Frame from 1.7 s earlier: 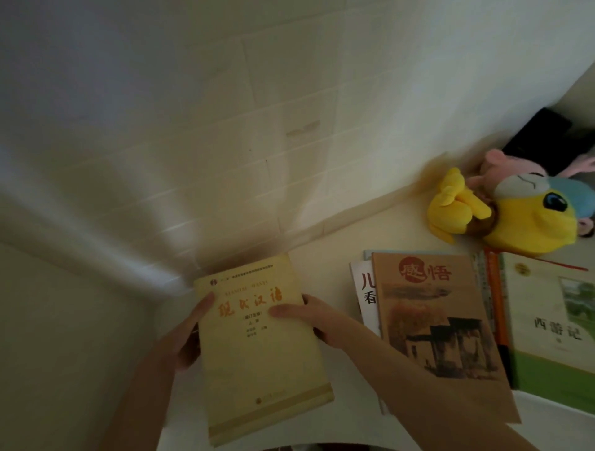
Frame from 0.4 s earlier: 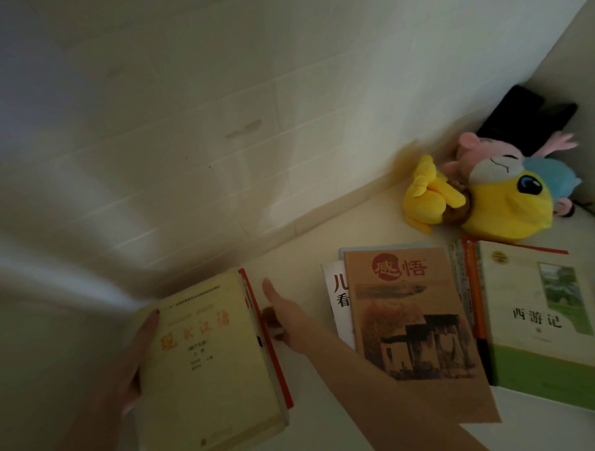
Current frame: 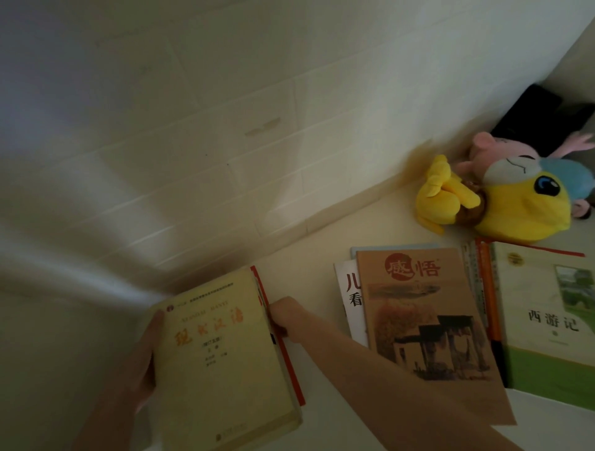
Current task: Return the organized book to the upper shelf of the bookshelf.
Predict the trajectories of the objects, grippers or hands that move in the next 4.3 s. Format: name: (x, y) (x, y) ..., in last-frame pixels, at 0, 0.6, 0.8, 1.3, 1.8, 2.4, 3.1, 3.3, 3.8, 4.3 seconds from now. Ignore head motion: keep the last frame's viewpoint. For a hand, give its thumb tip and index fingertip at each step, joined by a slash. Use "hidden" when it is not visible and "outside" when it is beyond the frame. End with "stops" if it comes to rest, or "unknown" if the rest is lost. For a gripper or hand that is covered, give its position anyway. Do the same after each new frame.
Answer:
stack of textbooks with pale yellow top cover: (226, 361) (228, 362) (225, 366) (225, 369) (177, 378) (156, 387) (194, 376) stops
red magazine with microphone cover: (281, 342) (286, 358) (283, 358) (283, 356) (291, 267) (314, 298) (397, 304) (362, 336) (439, 336) (425, 336)
brown magazine with ink-painted houses: (430, 327) (430, 327) (430, 327) (430, 327) (430, 327) (430, 327) (430, 327) (451, 333) (406, 284) (368, 242)
right hand: (265, 312)/(262, 312) (258, 304)/(255, 316) (261, 314)/(267, 325) (265, 314)/(262, 326) (298, 269)/(291, 288) (318, 252)/(312, 266) (465, 254)/(437, 275) (466, 303)/(465, 288) (457, 322)/(466, 306) (452, 340)/(462, 303)

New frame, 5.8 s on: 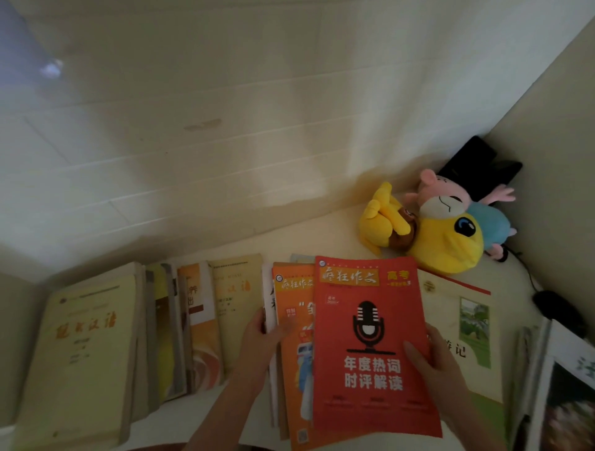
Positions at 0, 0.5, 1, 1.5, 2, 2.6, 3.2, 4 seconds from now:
red magazine with microphone cover: (372, 342) (355, 347) (351, 341) (396, 320) (399, 265) (377, 268) (356, 234) (301, 314)
brown magazine with ink-painted houses: (282, 409) (292, 397) hidden hidden hidden (378, 250) hidden hidden
orange essay magazine: (299, 358) (296, 319) (309, 261) (307, 252) (303, 252) hidden hidden hidden
white children's tongue diagnosis book: (270, 302) (278, 333) (243, 289) (340, 338) (347, 345) (364, 309) (341, 299) (248, 339)
left hand: (300, 317)/(290, 304) (279, 307)/(285, 299) (200, 258)/(211, 248) (307, 303)/(308, 292) (323, 327)/(299, 290) (325, 313)/(307, 271) (327, 315)/(312, 282) (235, 325)/(226, 310)
right hand: (402, 342)/(410, 322) (385, 347)/(389, 328) (373, 336)/(380, 319) (366, 340)/(372, 318) (372, 358)/(383, 315) (378, 332)/(384, 294) (363, 318)/(380, 271) (335, 297)/(377, 264)

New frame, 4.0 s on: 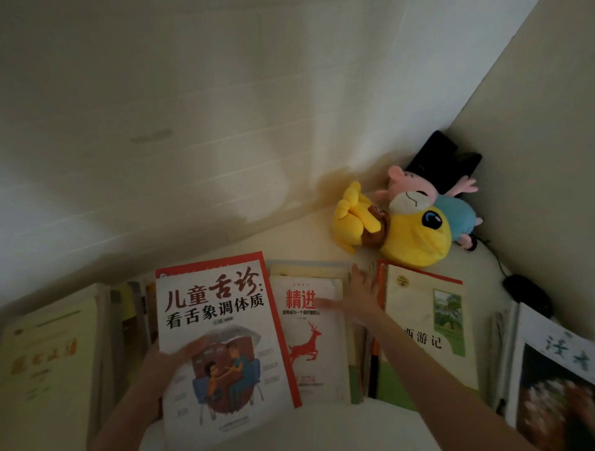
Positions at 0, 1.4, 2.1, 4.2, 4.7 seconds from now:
red magazine with microphone cover: (277, 321) (257, 307) (269, 315) (283, 228) (318, 257)
brown magazine with ink-painted houses: hidden hidden hidden (284, 213) (318, 242)
white children's tongue diagnosis book: (223, 352) (197, 335) (198, 340) (280, 295) (307, 292)
light blue safety booklet: (311, 264) (284, 262) (321, 165) (279, 205) (318, 232)
left hand: (208, 339)/(198, 324) (191, 322)/(171, 312) (180, 334)/(177, 312) (275, 319)/(223, 253) (288, 309)/(257, 259)
right hand: (311, 300)/(352, 263) (303, 259)/(315, 262) (343, 121)/(339, 118) (314, 310)/(328, 254) (328, 309)/(356, 263)

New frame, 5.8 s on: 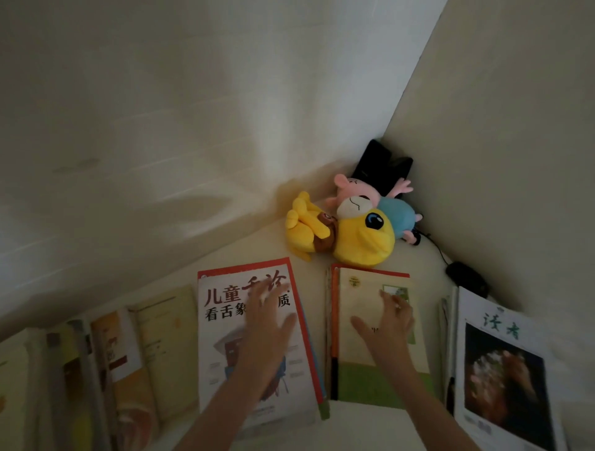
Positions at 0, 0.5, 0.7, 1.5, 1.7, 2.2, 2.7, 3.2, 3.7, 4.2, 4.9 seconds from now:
white children's tongue diagnosis book: (253, 346) (253, 346) (253, 346) (253, 346) (253, 346) (273, 347) (311, 333) (324, 276) (258, 341) (258, 346) (256, 347)
red magazine with black road cover: (335, 312) (345, 296) (353, 295) (329, 309) (283, 304) (166, 314) (187, 323) (247, 353) (200, 306) (300, 306) (282, 258)
cream and green Journey to the West book: (379, 337) (395, 339) (401, 340) (392, 340) (389, 339) (389, 339) (389, 339) (389, 339) (389, 339) (389, 339) (395, 338)
small orange book: hidden hidden hidden (339, 302) (339, 302) (339, 302) (339, 302) (339, 302) (339, 302) (339, 302) (347, 291)
left hand: (303, 299)/(287, 276) (355, 334)/(351, 322) (371, 319)/(363, 317) (319, 285)/(314, 281) (238, 274)/(238, 270) (100, 294)/(102, 292) (123, 309)/(130, 305) (201, 337)/(197, 327) (204, 333)/(200, 315) (232, 315)/(201, 284) (366, 328)/(343, 295)
right hand: (351, 314)/(381, 290) (403, 332)/(414, 330) (407, 332)/(417, 329) (403, 337)/(428, 318) (351, 307)/(360, 289) (272, 336)/(301, 311) (319, 325)/(330, 313) (355, 275)/(360, 263) (288, 344)/(299, 313) (319, 326)/(340, 297) (407, 336)/(425, 329)

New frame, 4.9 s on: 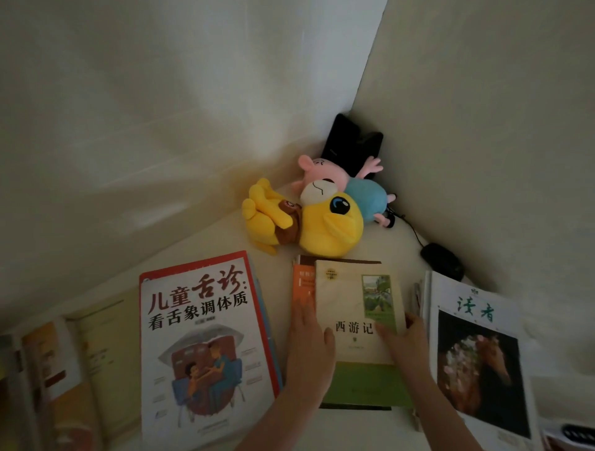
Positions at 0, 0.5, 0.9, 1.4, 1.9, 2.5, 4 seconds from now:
cream and green Journey to the West book: (360, 332) (370, 327) (370, 323) (351, 326) (353, 331) (357, 325) (345, 347)
small orange book: (304, 286) (329, 286) (337, 275) hidden hidden (306, 264) hidden
dark brown book: (309, 260) (309, 260) (309, 260) (300, 276) (302, 289) (292, 273) (290, 300)
left hand: (328, 324)/(304, 289) (348, 313)/(333, 287) (369, 323)/(342, 279) (334, 298)/(282, 289) (335, 304)/(300, 299) (339, 301)/(299, 277) (320, 318)/(298, 315)
right hand: (375, 327)/(395, 318) (383, 320)/(393, 316) (382, 318)/(389, 314) (368, 322)/(374, 312) (365, 326)/(372, 311) (369, 308)/(372, 294) (346, 340)/(362, 339)

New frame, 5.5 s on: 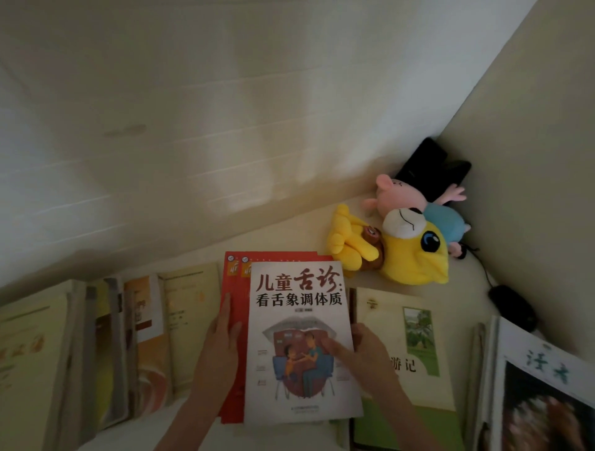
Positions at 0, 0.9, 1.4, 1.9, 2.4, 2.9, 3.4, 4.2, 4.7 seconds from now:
red magazine with microphone cover: (234, 307) (229, 271) (261, 262) (304, 251) (305, 289) hidden hidden hidden hidden
white children's tongue diagnosis book: (300, 339) (405, 373) (410, 361) (410, 361) (410, 361) (410, 361) hidden hidden hidden
light blue safety booklet: hidden hidden hidden (311, 234) (315, 263) hidden hidden hidden hidden
red magazine with black road cover: (244, 330) (276, 337) (281, 335) (314, 332) (320, 311) (288, 227) hidden hidden hidden
left hand: (239, 318)/(228, 286) (244, 320)/(219, 296) (251, 319)/(237, 305) (264, 342)/(243, 314) (254, 324)/(228, 294) (209, 245)/(45, 150) unknown
right hand: (323, 337)/(339, 330) (430, 380)/(453, 363) (296, 336)/(321, 311) (313, 341)/(336, 303) (324, 331)/(347, 296) (321, 287)/(401, 199) unknown

